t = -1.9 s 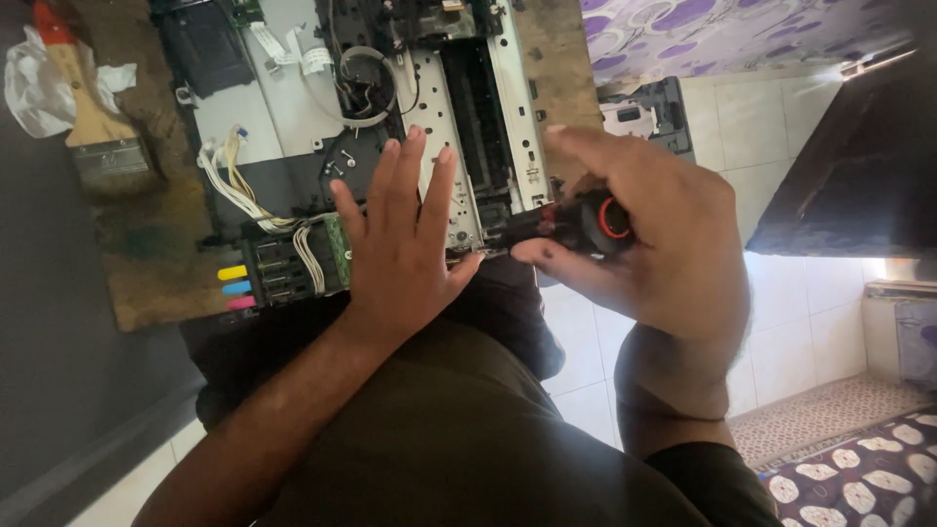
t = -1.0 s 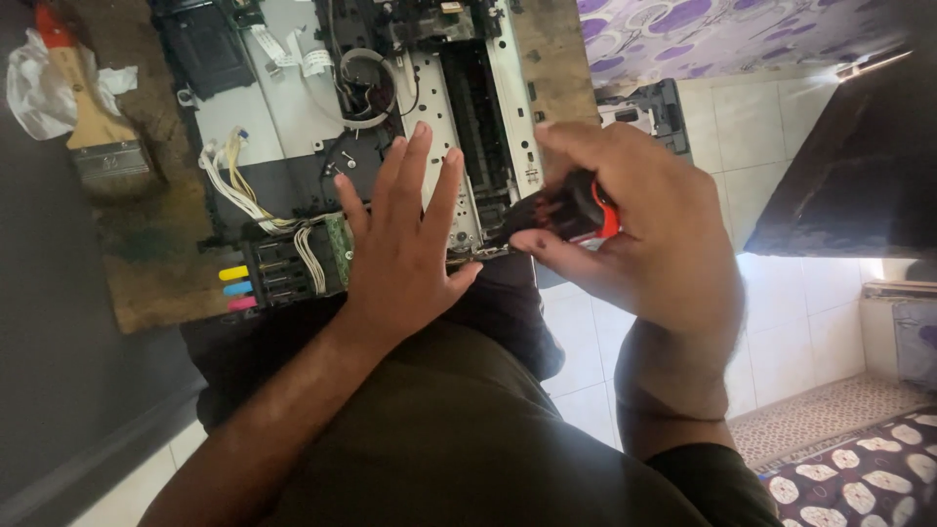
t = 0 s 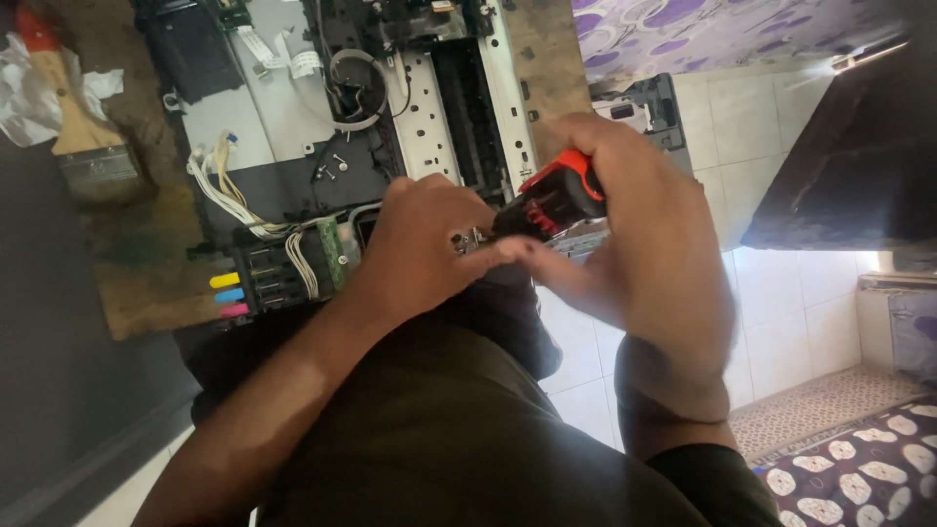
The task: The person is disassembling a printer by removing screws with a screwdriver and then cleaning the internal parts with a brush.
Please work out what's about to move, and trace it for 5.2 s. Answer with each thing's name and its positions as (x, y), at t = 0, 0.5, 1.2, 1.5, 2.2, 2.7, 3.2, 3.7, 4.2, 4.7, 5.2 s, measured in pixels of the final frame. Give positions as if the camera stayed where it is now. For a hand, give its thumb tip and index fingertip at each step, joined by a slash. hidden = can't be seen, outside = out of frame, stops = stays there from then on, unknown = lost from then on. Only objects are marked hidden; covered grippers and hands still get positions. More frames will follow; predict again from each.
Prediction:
black and red screwdriver: (548, 202) (549, 231) (538, 259) (553, 245) (546, 238) (562, 240) (664, 203) (666, 194) stops
left hand: (519, 255)/(491, 238) (488, 259)/(483, 252) (487, 261)/(490, 254) (496, 267)/(501, 252) (488, 259)/(491, 240) (278, 177)/(271, 116) (313, 172)/(328, 140) (343, 147)/(332, 140) (344, 146)/(332, 155) (346, 181)/(337, 180) (367, 175)/(384, 185)
right hand: (484, 243)/(551, 126) (498, 257)/(539, 165) (525, 313)/(529, 217) (494, 280)/(551, 210) (520, 275)/(540, 191) (509, 279)/(521, 212) (602, 227)/(621, 161) (631, 215)/(627, 164) stops

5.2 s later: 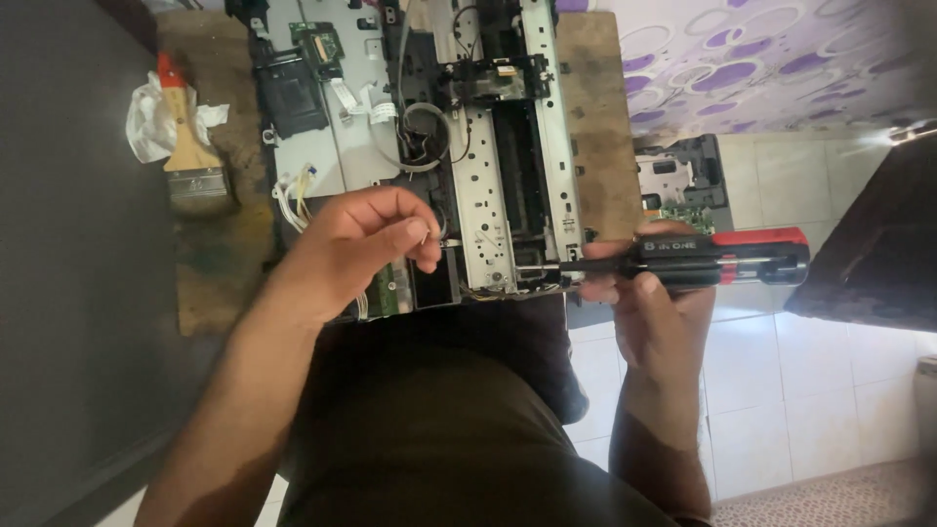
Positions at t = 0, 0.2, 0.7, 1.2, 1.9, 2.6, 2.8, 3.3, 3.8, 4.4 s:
black and red screwdriver: (685, 261) (684, 261) (685, 261) (682, 267) (644, 298) (641, 296) (643, 280) (623, 252) (598, 242) (576, 221)
small silver screw: (433, 236) (435, 235) (399, 217) (341, 213) (464, 253) (481, 272) (485, 277) (496, 290) (497, 286) hidden
left hand: (421, 224)/(434, 233) (428, 227)/(442, 230) (390, 213)/(405, 212) (350, 218)/(350, 197) (463, 252)/(470, 237) (480, 258)/(494, 239) (494, 266)/(516, 230) (490, 320)/(508, 222) (475, 280)/(509, 235) (511, 263)/(512, 249)
right hand: (651, 276)/(649, 230) (646, 278)/(649, 231) (649, 274)/(657, 226) (640, 282)/(653, 230) (587, 311)/(600, 247) (566, 306)/(583, 244) (566, 287)/(586, 235) (558, 276)/(564, 224) (534, 274)/(543, 219) (565, 250)/(609, 135)

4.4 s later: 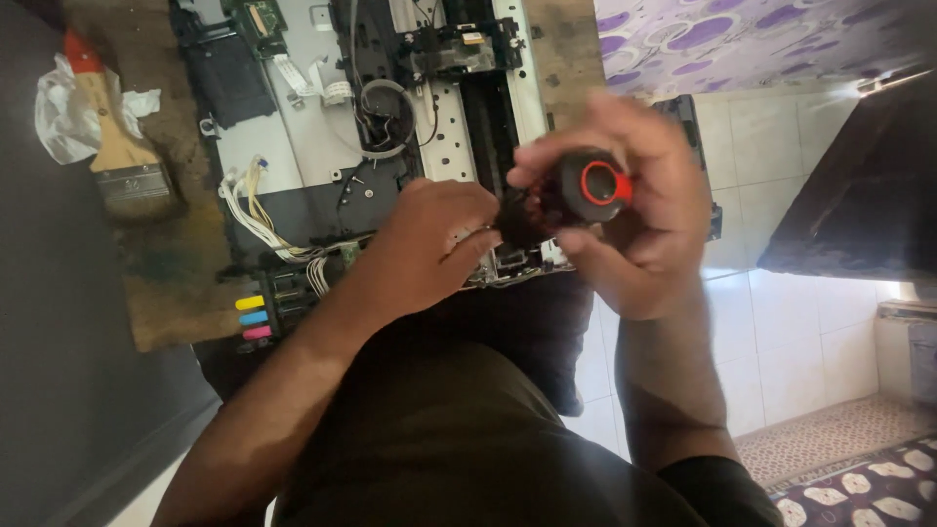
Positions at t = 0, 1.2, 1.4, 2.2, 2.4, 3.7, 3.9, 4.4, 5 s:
black and red screwdriver: (562, 196) (556, 232) (566, 214) (548, 207) (570, 213) (543, 215) stops
left hand: (492, 244)/(491, 228) (496, 258)/(507, 231) (494, 248)/(514, 246) (500, 248)/(499, 238) (504, 256)/(507, 237) (482, 253)/(519, 213) (497, 248)/(498, 233) (494, 245)/(493, 230) (411, 224)/(437, 180)
right hand: (551, 228)/(597, 97) (518, 263)/(528, 155) (538, 242)/(541, 149) (558, 249)/(527, 173) (524, 246)/(566, 168) (507, 236)/(527, 165) (501, 246)/(516, 136) (536, 242)/(508, 152) (528, 242)/(515, 157)

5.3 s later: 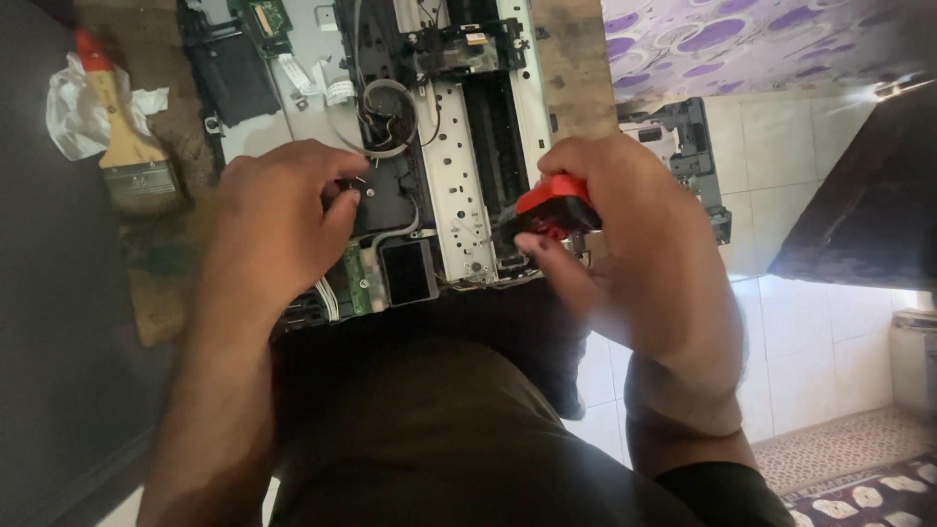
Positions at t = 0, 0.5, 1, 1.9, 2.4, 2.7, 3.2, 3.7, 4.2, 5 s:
black and red screwdriver: (550, 212) (552, 216) (648, 216) (658, 223) (674, 218) (676, 228) (680, 230) (667, 226) (651, 228) (658, 225)
left hand: (337, 201)/(357, 166) (349, 182)/(362, 177) (339, 182)/(359, 176) (360, 176)/(363, 177) (370, 194)/(372, 193) (371, 191)/(364, 195) (320, 187)/(323, 179) (381, 225)/(394, 191) (374, 211)/(394, 198) (319, 224)/(324, 175)
right hand: (527, 237)/(541, 182) (509, 255)/(530, 159) (567, 241)/(613, 172) (587, 241)/(634, 184) (613, 221)/(663, 168) (611, 236)/(664, 181) (620, 233)/(671, 180) (611, 234)/(656, 178) (596, 237)/(646, 184) (605, 231)/(653, 181)

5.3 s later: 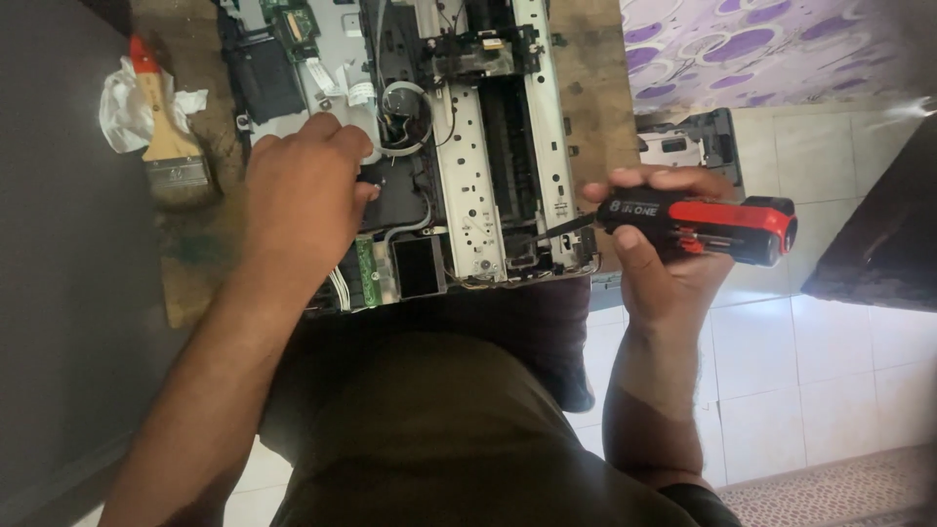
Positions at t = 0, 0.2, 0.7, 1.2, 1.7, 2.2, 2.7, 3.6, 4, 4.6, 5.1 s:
black and red screwdriver: (672, 222) (679, 223) (676, 199) (677, 222) (768, 194) (771, 207) (774, 209) (750, 209) (727, 241) (745, 210) (708, 216)
small silver screw: (376, 186) (402, 197) (476, 227) (511, 197) (521, 211) (545, 224) (544, 222) hidden hidden hidden hidden
left hand: (358, 194)/(358, 153) (362, 193)/(360, 148) (468, 243)/(484, 163) (506, 195)/(521, 173) (516, 222)/(517, 205) (540, 243)/(543, 222) (536, 235)/(547, 215) (536, 237)/(565, 204) (574, 236)/(601, 210) (556, 216)/(587, 192) (547, 206)/(581, 180)
right hand: (616, 230)/(670, 178) (626, 231)/(679, 178) (601, 201)/(679, 142) (716, 264)/(663, 160) (827, 230)/(757, 152) (819, 236)/(752, 168) (814, 234)/(752, 167) (717, 245)/(674, 168) (667, 301)/(636, 199) (694, 246)/(663, 171) (648, 254)/(622, 181)

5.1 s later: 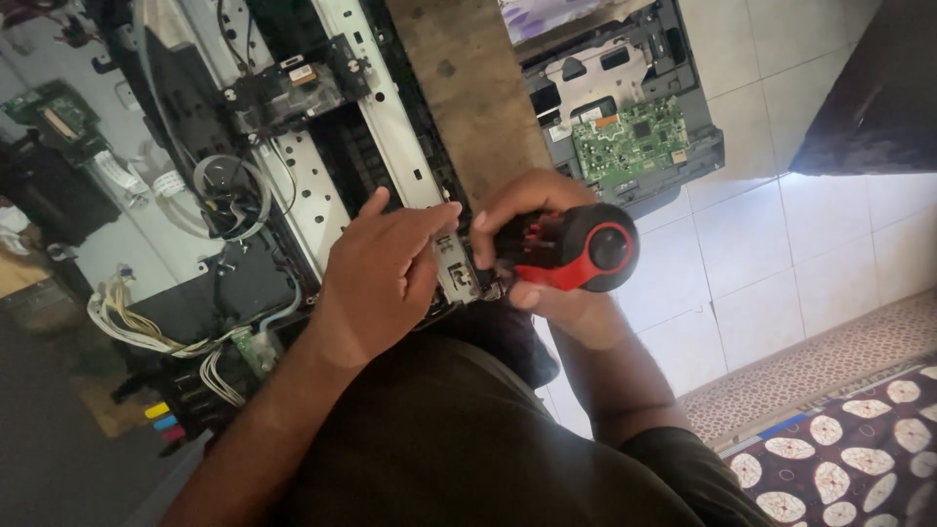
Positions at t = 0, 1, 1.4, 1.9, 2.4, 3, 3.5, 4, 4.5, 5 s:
black and red screwdriver: (565, 249) (538, 258) (528, 253) (510, 229) (484, 242) (500, 279) (485, 234) (477, 285) (517, 267) (513, 257)
left hand: (431, 243)/(457, 207) (436, 242)/(456, 210) (438, 237)/(454, 208) (444, 240)/(446, 227) (441, 244)/(443, 231) (443, 243)/(450, 229) (461, 254)/(460, 237) (464, 280)/(468, 244) (484, 269)/(496, 251) (488, 280)/(476, 248)
right hand: (506, 311)/(473, 225) (476, 302)/(456, 236) (472, 297)/(452, 233) (479, 286)/(436, 239) (463, 304)/(445, 258) (480, 334)/(455, 274) (488, 296)/(451, 229) (481, 323)/(448, 244) (470, 294)/(481, 231) (450, 295)/(468, 195)

